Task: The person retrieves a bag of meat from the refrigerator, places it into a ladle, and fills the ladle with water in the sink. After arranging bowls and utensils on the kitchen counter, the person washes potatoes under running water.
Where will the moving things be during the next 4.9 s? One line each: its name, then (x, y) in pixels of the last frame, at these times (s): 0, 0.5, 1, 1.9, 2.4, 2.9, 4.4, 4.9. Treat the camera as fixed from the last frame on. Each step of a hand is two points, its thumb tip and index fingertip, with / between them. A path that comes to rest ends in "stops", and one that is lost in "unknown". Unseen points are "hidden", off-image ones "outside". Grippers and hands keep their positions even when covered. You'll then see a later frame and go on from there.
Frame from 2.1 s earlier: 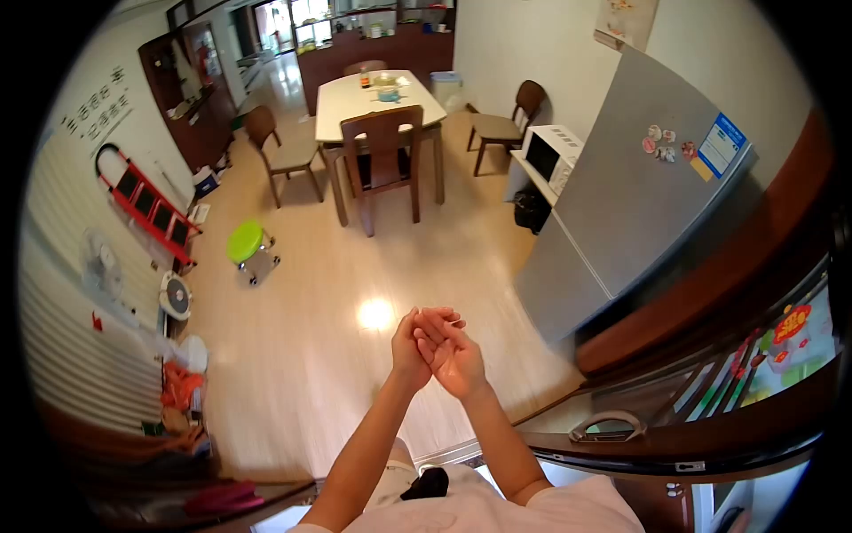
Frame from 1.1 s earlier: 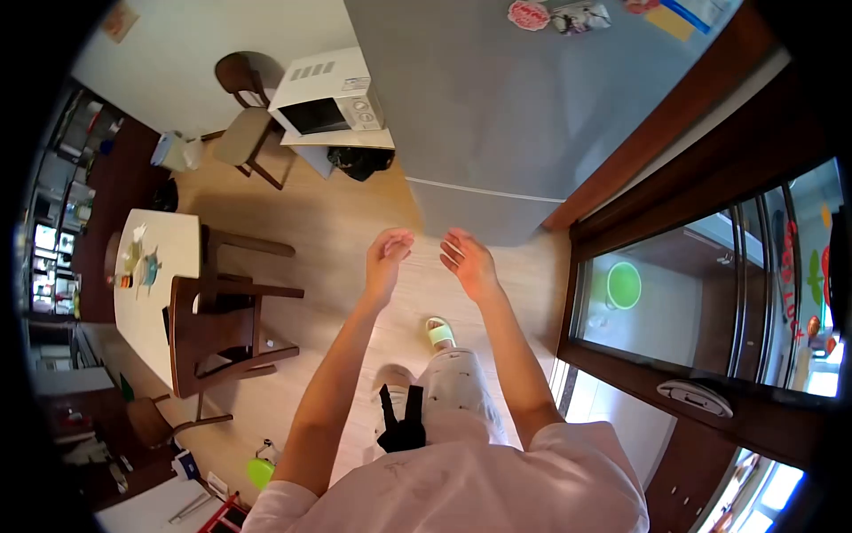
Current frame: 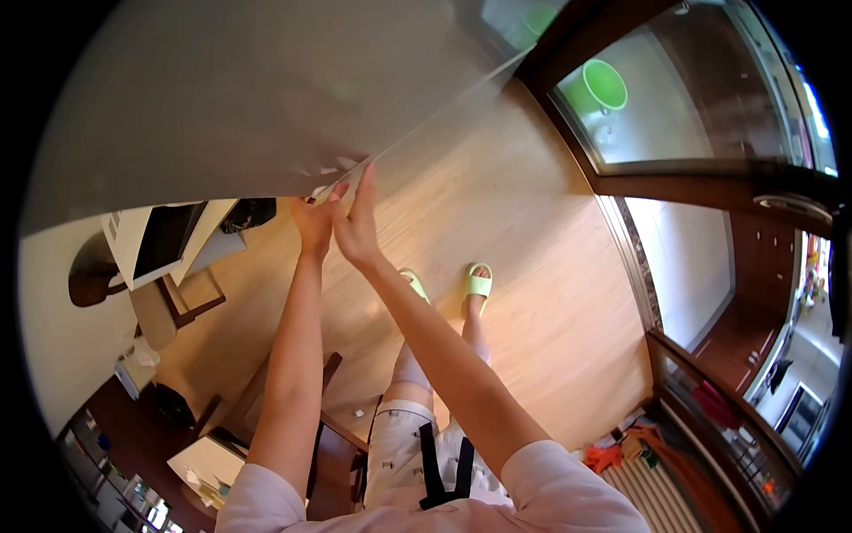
grey lower freezer door: (419, 128) (508, 163) (559, 153) (574, 111) stops
translucent freezer drawer: hidden (419, 120) (419, 120) (419, 120) (423, 113) (434, 134) (429, 141) (429, 141)
green-printed plastic bag of meat: hidden hidden hidden hidden hidden (455, 95) (449, 95) (467, 114)
left hand: (344, 182)/(326, 171) (443, 259)/(435, 241) (440, 180)/(436, 169) (400, 134)/(398, 131) (390, 116)/(400, 116) (432, 170)/(436, 167) (445, 99)/(437, 102) (438, 120)/(434, 121)
right hand: (333, 195)/(372, 166) (520, 275)/(536, 245) (628, 225)/(641, 200) (480, 179)/(482, 155) (456, 151)/(456, 134) (469, 139)/(464, 146) (491, 151)/(488, 149) (487, 143)/(484, 139)

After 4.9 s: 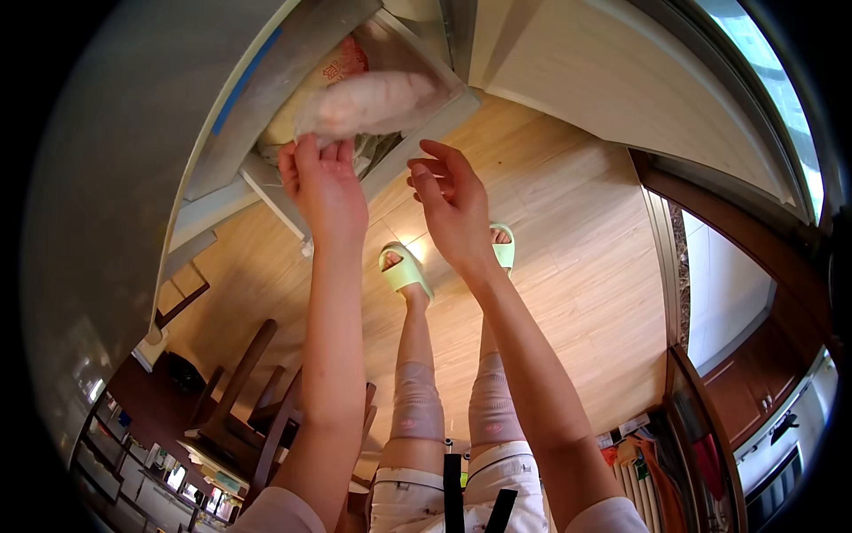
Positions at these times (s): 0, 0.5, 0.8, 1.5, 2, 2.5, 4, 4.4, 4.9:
translucent freezer drawer: (357, 131) (357, 131) (357, 131) (357, 131) (357, 131) (357, 131) (328, 86) (328, 97) (328, 97)
green-printed plastic bag of meat: (370, 104) (400, 207) (398, 218) (413, 254) (403, 275) (387, 291) (472, 220) (734, 207) (766, 239)
left hand: (309, 132)/(304, 135) (331, 230)/(330, 212) (351, 218)/(349, 219) (439, 317)/(424, 320) (395, 290)/(368, 259) (395, 311)/(356, 281) (331, 110)/(304, 90) (670, 194)/(725, 104) (755, 247)/(764, 174)
right hand: (419, 166)/(423, 148) (408, 202)/(410, 164) (408, 220)/(410, 177) (442, 288)/(446, 276) (437, 309)/(445, 287) (427, 325)/(438, 287) (484, 272)/(483, 247) (761, 243)/(756, 240) (770, 260)/(765, 237)

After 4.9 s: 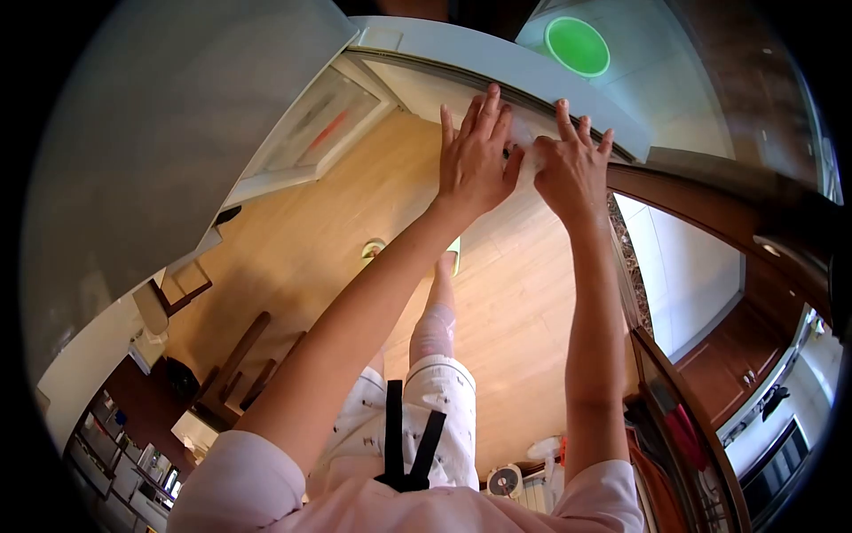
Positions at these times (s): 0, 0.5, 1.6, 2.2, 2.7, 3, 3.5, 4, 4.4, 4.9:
grey lower freezer door: (503, 93) (450, 139) (304, 166) stops
green-printed plastic bag of meat: (523, 141) (401, 261) (376, 272) (389, 230) (401, 235) (408, 242) (413, 244) (423, 249) (441, 244) (443, 241)
left hand: (517, 149)/(507, 109) (393, 307)/(391, 263) (322, 247)/(321, 232) (345, 192)/(345, 183) (373, 200)/(374, 198) (393, 204)/(392, 202) (393, 205)/(392, 200) (402, 209)/(405, 208) (428, 178)/(427, 173) (436, 169)/(433, 167)
right hand: (549, 157)/(545, 146) (421, 273)/(424, 254) (377, 285)/(379, 273) (390, 236)/(391, 231) (403, 240)/(404, 237) (409, 249)/(410, 248) (413, 251)/(414, 249) (424, 258)/(426, 254) (442, 251)/(443, 248) (443, 248)/(443, 245)

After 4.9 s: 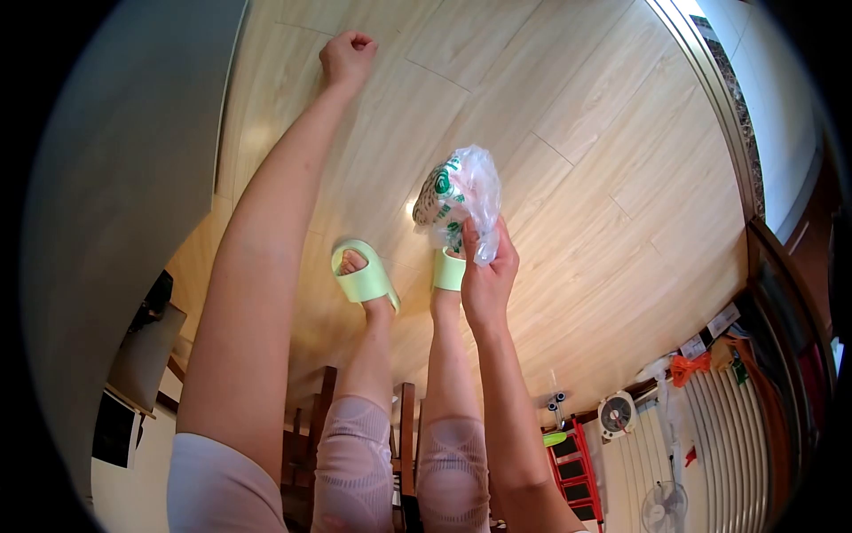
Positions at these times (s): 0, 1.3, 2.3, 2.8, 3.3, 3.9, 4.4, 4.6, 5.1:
green-printed plastic bag of meat: (459, 199) (498, 217) (511, 207) (519, 199) (515, 203) (513, 207) stops
left hand: (375, 43)/(367, 43) (406, 48)/(402, 53) (380, 38)/(369, 34) (388, 26)/(380, 28) (388, 26)/(379, 24) (390, 22)/(387, 18) (391, 25)/(388, 24) (390, 24)/(387, 23) (368, 33)/(368, 40)
right hand: (466, 221)/(462, 206) (508, 243)/(502, 228) (530, 241)/(519, 223) (535, 233)/(523, 218) (535, 239)/(520, 221) (528, 240)/(517, 224) stops

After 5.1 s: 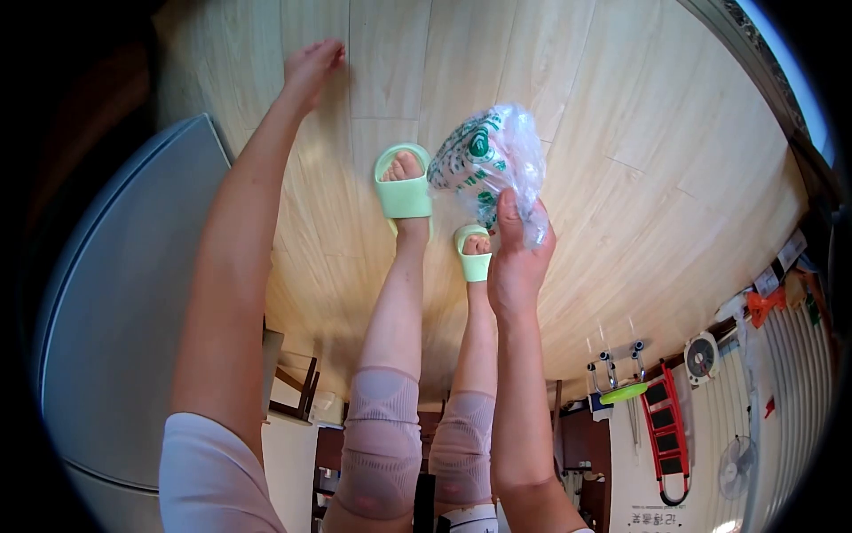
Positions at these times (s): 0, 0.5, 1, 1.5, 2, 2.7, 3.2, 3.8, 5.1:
green-printed plastic bag of meat: (490, 163) (502, 167) outside hidden hidden hidden hidden hidden hidden
left hand: (338, 43)/(342, 49) (350, 101)/(363, 87) unknown
right hand: (508, 193)/(500, 177) (518, 213)/(513, 189) unknown

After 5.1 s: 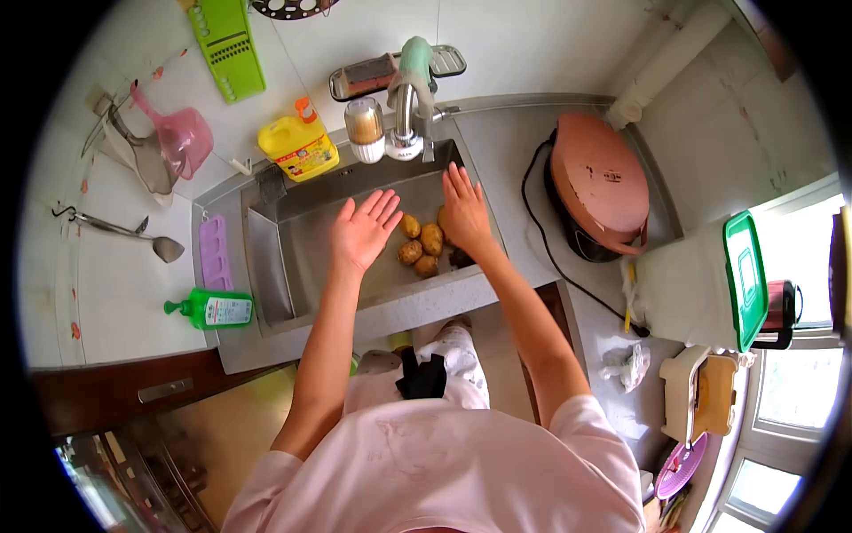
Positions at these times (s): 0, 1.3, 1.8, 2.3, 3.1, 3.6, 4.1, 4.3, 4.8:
pink translucent plastic ladle: (182, 137) (182, 137) (182, 137) (192, 129) (180, 121) (275, 207) (352, 237) (410, 227) (559, 272)
left hand: (351, 198)/(383, 191) (393, 171)/(411, 167) (296, 192)/(287, 188) (197, 173)/(186, 169) (158, 177)/(159, 171) (222, 236)/(228, 233) (300, 243)/(285, 221) (379, 263)/(368, 252) (543, 305)/(542, 307)
right hand: (453, 207)/(447, 174) (418, 169)/(413, 170) (339, 203)/(330, 187) (230, 192)/(223, 179) (283, 184)/(276, 172) (362, 153)/(336, 161) (394, 265)/(394, 261) (431, 270)/(433, 259) (594, 350)/(597, 345)

